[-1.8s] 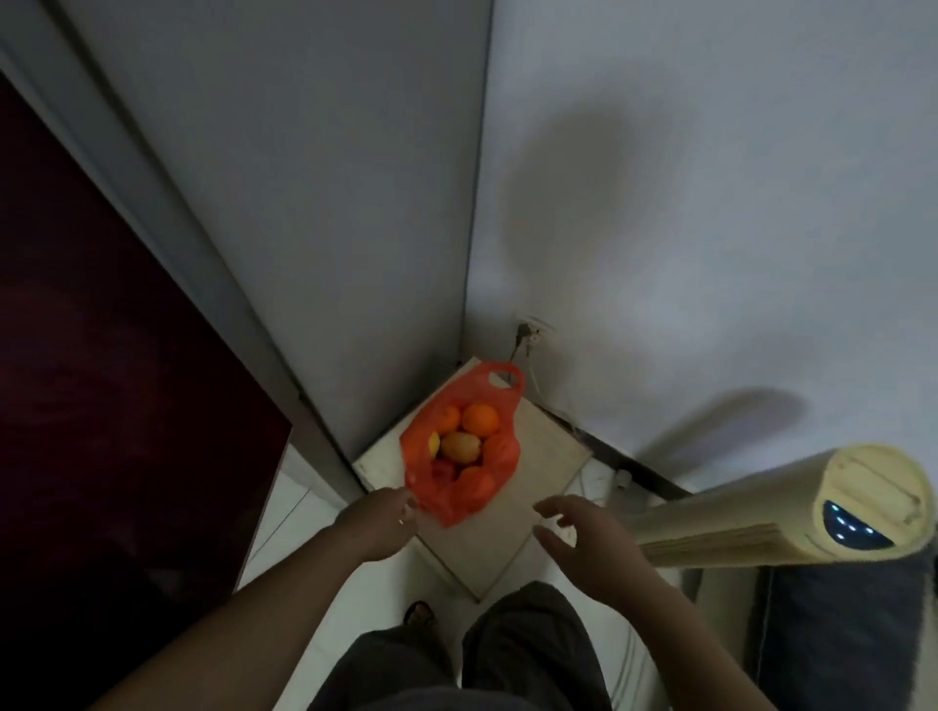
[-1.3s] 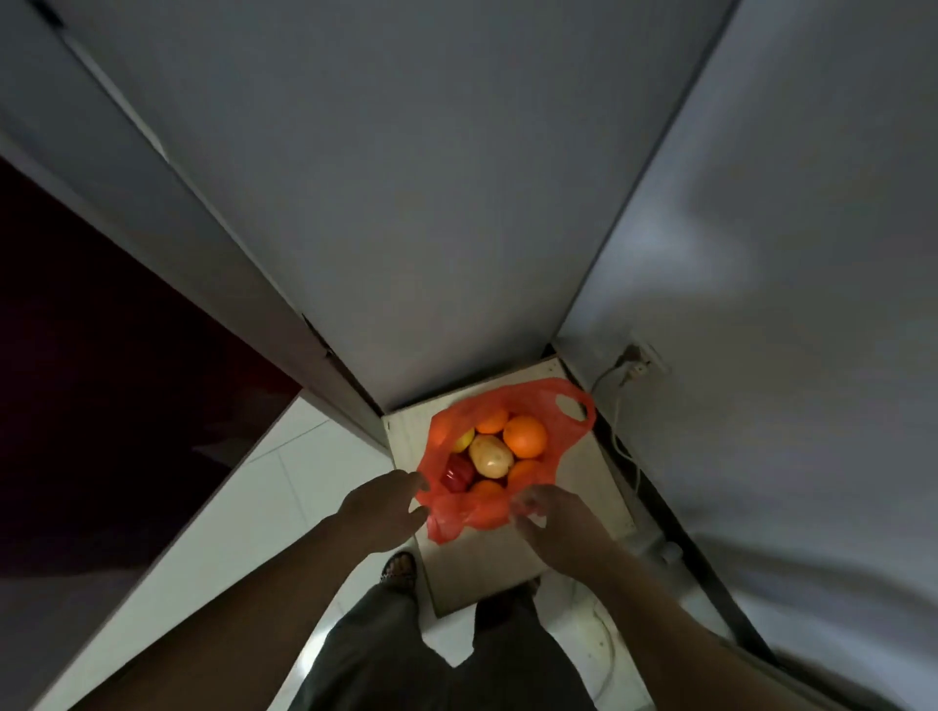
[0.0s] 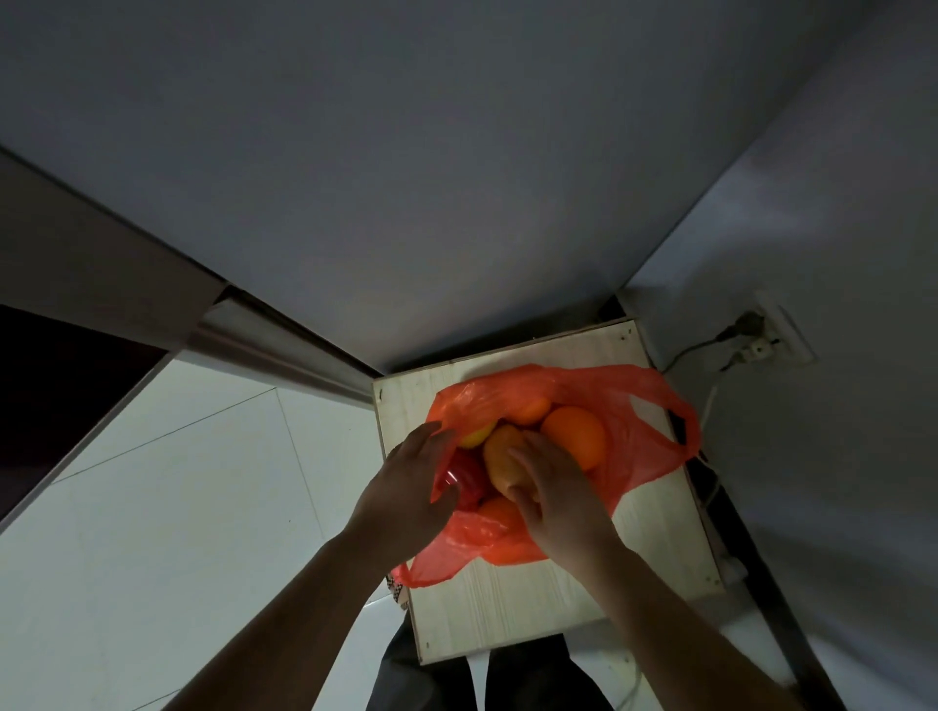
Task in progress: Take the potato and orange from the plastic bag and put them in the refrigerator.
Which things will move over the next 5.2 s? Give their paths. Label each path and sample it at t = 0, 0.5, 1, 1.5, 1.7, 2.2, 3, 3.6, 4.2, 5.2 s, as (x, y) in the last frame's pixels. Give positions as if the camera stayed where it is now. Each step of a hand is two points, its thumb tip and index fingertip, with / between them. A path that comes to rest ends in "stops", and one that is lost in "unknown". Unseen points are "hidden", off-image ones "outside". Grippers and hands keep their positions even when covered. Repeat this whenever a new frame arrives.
yellow potato: (509, 459) (561, 500) (532, 502) (500, 519) (484, 514) (425, 479) (471, 477) (292, 663) outside hidden
orange: (575, 437) (575, 437) (575, 437) (575, 437) (575, 437) (575, 437) (553, 450) (445, 705) outside hidden
left hand: (460, 474)/(458, 417) (493, 506)/(500, 445) (484, 526)/(487, 459) (506, 565)/(501, 467) (493, 563)/(481, 465) (435, 513)/(407, 444) (481, 511)/(450, 440) outside/(246, 656) unknown
right hand: (507, 482)/(507, 441) (558, 523)/(582, 474) (532, 531)/(548, 474) (500, 537)/(504, 474) (510, 512)/(516, 461) (530, 543)/(535, 519) (539, 485)/(553, 423) outside/(470, 645) outside unknown

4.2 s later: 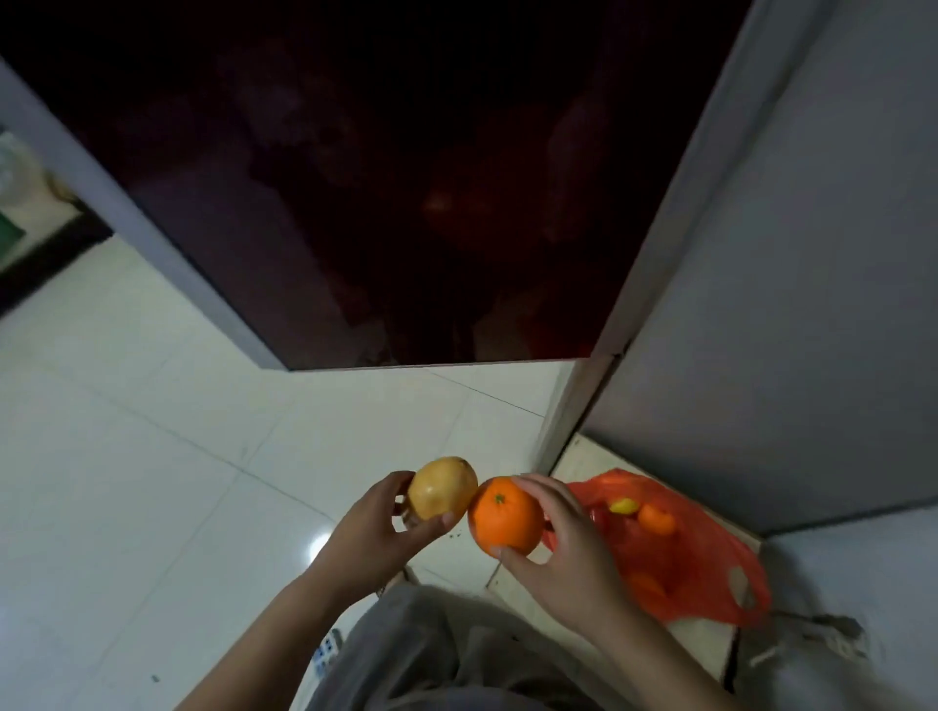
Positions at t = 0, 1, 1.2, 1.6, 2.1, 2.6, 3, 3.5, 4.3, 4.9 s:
yellow potato: (441, 490) outside outside outside (160, 92) (344, 24) (479, 27) outside outside outside
orange: (506, 517) outside outside outside (186, 96) (348, 33) (459, 32) outside (764, 17) outside
left hand: (453, 517)/(429, 470) outside outside outside (155, 93)/(166, 88) (337, 25)/(357, 18) (466, 23)/(503, 18) outside outside outside
right hand: (491, 546)/(510, 474) (14, 379)/(26, 327) outside outside/(9, 184) (182, 113)/(206, 85) (339, 43)/(368, 25) (453, 48)/(478, 19) (655, 14)/outside (743, 36)/(795, 0) outside

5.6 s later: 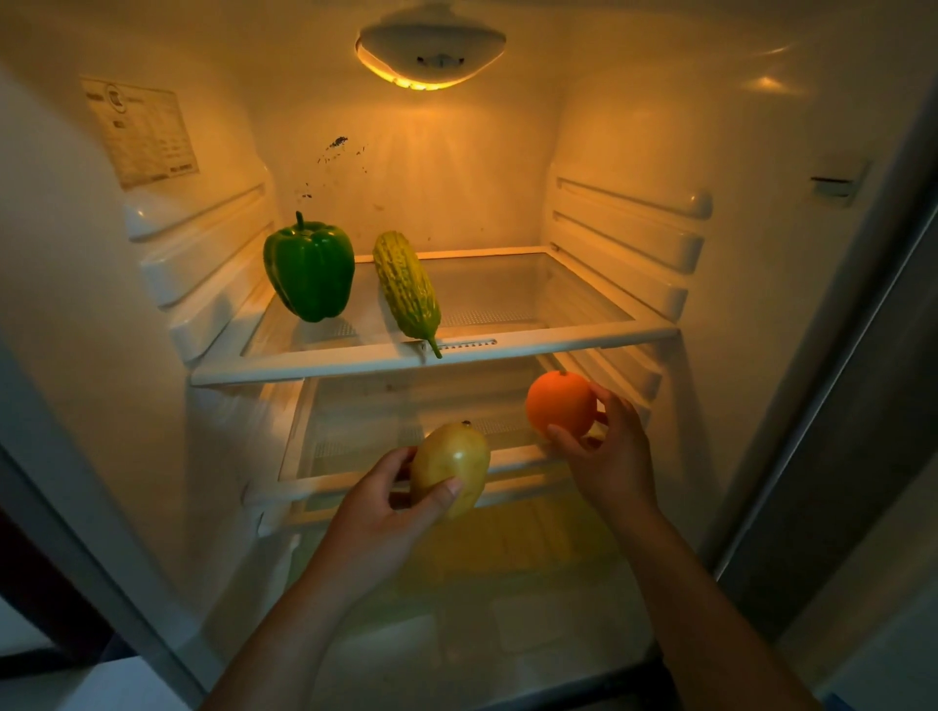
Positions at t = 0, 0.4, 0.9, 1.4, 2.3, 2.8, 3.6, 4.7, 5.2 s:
yellow potato: (450, 468) (454, 474) (484, 436) (490, 258) (443, 237) (437, 228) (471, 245) (413, 222) (326, 268)
green bell pepper: (309, 270) (309, 270) (309, 270) (309, 270) (321, 261) (327, 262) (327, 251) (316, 248) (316, 248)
left hand: (455, 484)/(442, 449) (463, 488)/(442, 452) (489, 458)/(474, 413) (409, 288)/(376, 249) (338, 281)/(271, 219) (343, 275)/(279, 218) (346, 270)/(286, 223) (331, 283)/(272, 235) (313, 348)/(307, 333)
right hand: (548, 426)/(586, 382) (549, 428)/(594, 378) (539, 455)/(547, 395) (515, 290)/(524, 237) (460, 219)/(477, 184) (424, 266)/(465, 176) (463, 272)/(492, 215) (407, 252)/(440, 182) (317, 299)/(351, 232)

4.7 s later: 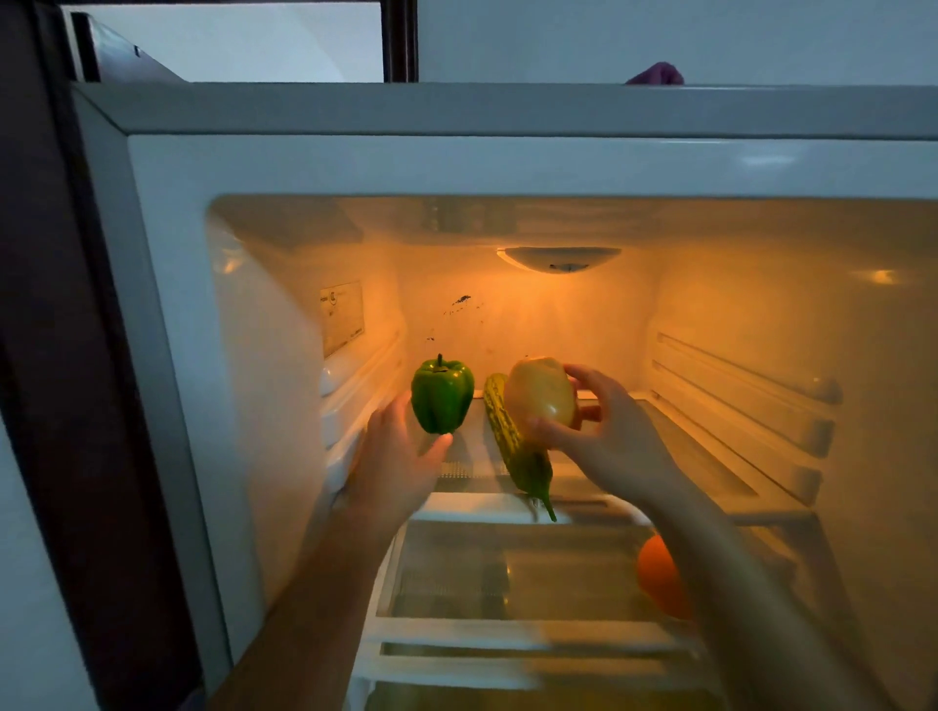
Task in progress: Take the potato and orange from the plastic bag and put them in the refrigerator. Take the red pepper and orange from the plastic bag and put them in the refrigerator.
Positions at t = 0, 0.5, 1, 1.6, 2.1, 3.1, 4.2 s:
yellow potato: (539, 397) (460, 429) (448, 438) (449, 454) hidden hidden hidden
left hand: (453, 431)/(409, 384) (437, 497)/(428, 476) (440, 510)/(430, 500) (478, 578)/(482, 527) outside unknown
right hand: (529, 417)/(560, 355) (445, 452)/(477, 391) (437, 444)/(471, 414) (585, 608)/(618, 555) outside unknown

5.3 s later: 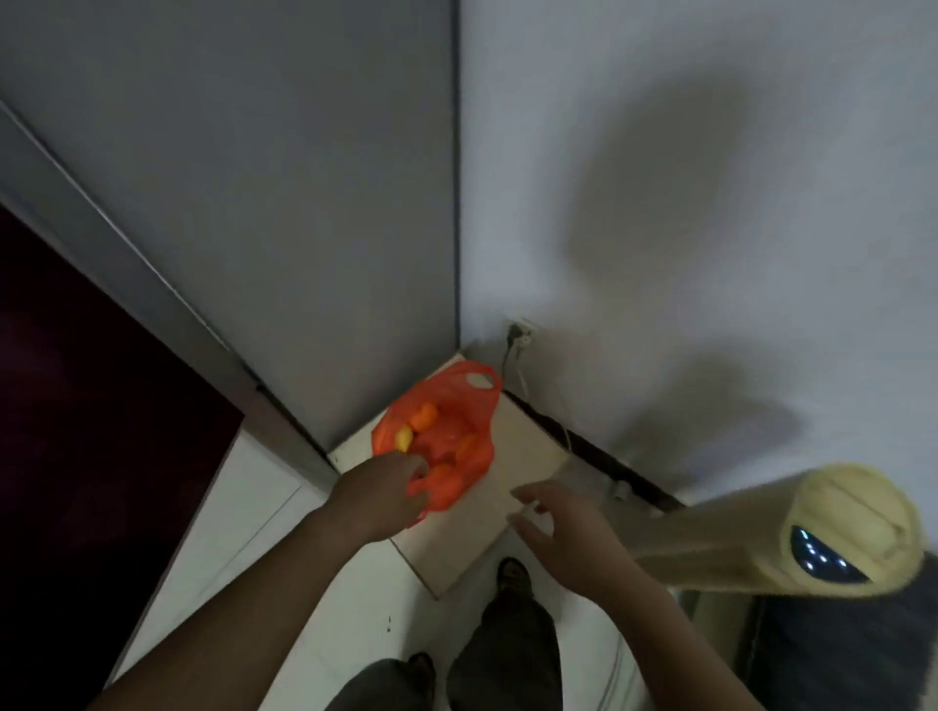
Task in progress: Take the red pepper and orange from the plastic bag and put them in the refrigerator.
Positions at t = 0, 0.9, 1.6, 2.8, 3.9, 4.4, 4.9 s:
orange: (471, 450) (471, 450) (471, 450) (466, 451) (458, 446) (447, 417) (365, 428)
red bell pepper: hidden (406, 457) hidden (412, 470) (411, 444) (375, 433) (303, 491)
left hand: (434, 490)/(433, 470) (447, 472)/(446, 461) (421, 441)/(424, 430) (426, 483)/(409, 448) (429, 448)/(394, 430) (397, 434)/(367, 414) (336, 488)/(268, 476)
right hand: (507, 515)/(509, 485) (470, 454)/(466, 446) (441, 426)/(435, 416) (453, 452)/(450, 433) (457, 454)/(445, 423) (436, 435)/(439, 386) (370, 453)/(338, 387)

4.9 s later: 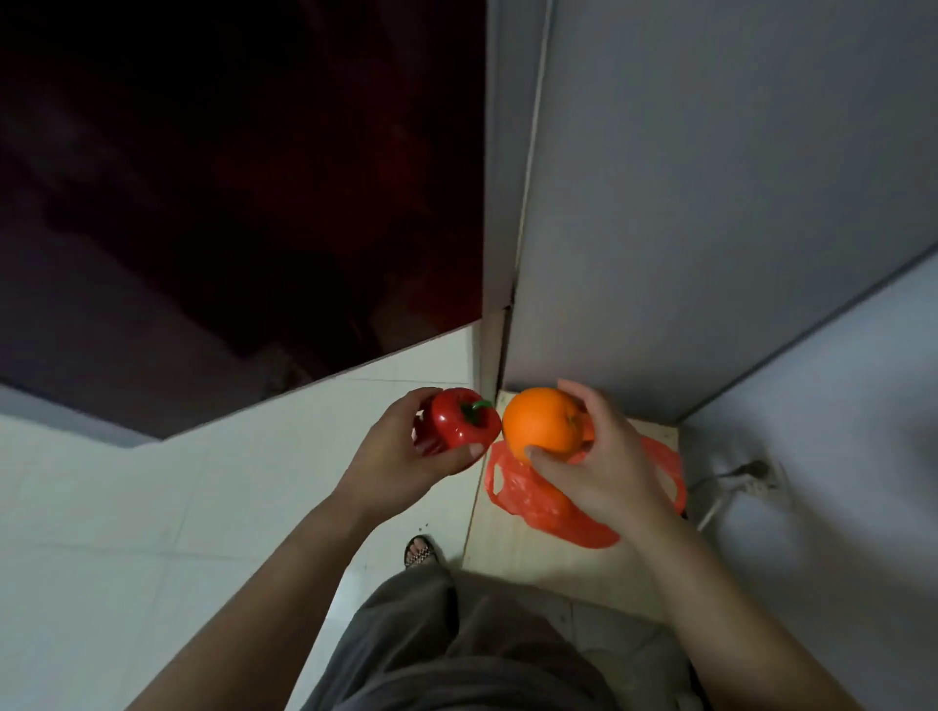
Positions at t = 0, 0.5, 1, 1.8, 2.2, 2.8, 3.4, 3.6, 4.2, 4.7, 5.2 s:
orange: (542, 425) (271, 521) outside outside outside outside outside outside outside outside outside
red bell pepper: (460, 422) (191, 559) outside outside outside outside outside outside outside outside outside
left hand: (480, 446)/(452, 387) (219, 569)/(163, 527) outside outside outside outside outside outside outside outside outside
right hand: (526, 450)/(557, 377) (281, 550)/(271, 461) outside outside outside/(1, 117) (203, 12)/outside outside outside outside outside outside

